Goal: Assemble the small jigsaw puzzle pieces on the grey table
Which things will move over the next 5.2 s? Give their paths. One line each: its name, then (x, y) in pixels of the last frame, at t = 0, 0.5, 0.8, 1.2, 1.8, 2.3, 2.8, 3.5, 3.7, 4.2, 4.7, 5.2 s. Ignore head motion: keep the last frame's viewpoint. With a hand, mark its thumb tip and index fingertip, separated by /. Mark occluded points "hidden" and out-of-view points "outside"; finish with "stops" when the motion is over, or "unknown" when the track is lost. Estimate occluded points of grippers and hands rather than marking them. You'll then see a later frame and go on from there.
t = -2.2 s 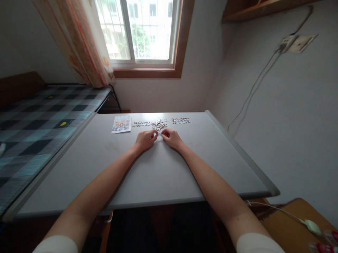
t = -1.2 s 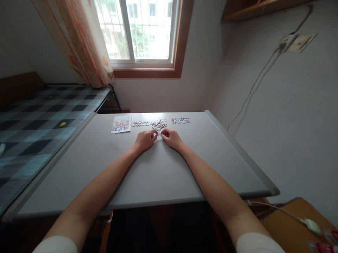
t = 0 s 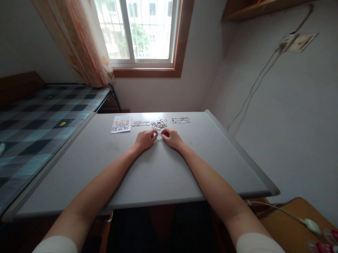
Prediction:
small blue-green jigsaw piece: (160, 133) (159, 133) (159, 133) (159, 133) (160, 133) (160, 133) (159, 133) (172, 130) (175, 129) stops
right hand: (163, 136)/(161, 135) (163, 135)/(161, 135) (163, 135)/(161, 135) (163, 136)/(161, 135) (163, 136)/(161, 135) (163, 136)/(161, 135) (163, 136)/(161, 135) (173, 130)/(173, 130) (177, 129)/(176, 130) (176, 129)/(175, 128) (176, 127)/(175, 129) (174, 131)/(173, 126)

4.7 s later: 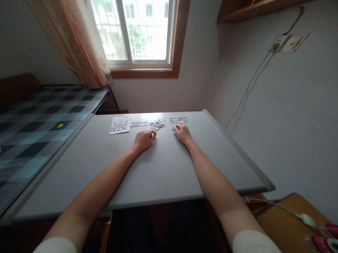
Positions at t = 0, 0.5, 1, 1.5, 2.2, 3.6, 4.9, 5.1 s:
right hand: (175, 127)/(174, 129) (172, 130)/(172, 126) (169, 131)/(171, 128) (169, 131)/(171, 127) (168, 131)/(172, 127) (158, 139)/(156, 132) (160, 136)/(159, 132) (161, 136)/(158, 133)

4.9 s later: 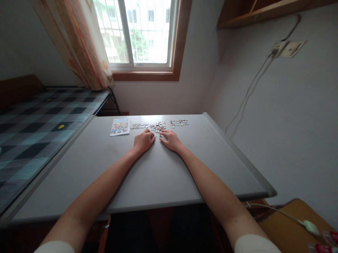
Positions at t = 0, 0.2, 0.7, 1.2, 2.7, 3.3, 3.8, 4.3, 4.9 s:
small pale blue jigsaw piece: (150, 131) (148, 132) (149, 134) (158, 136) stops

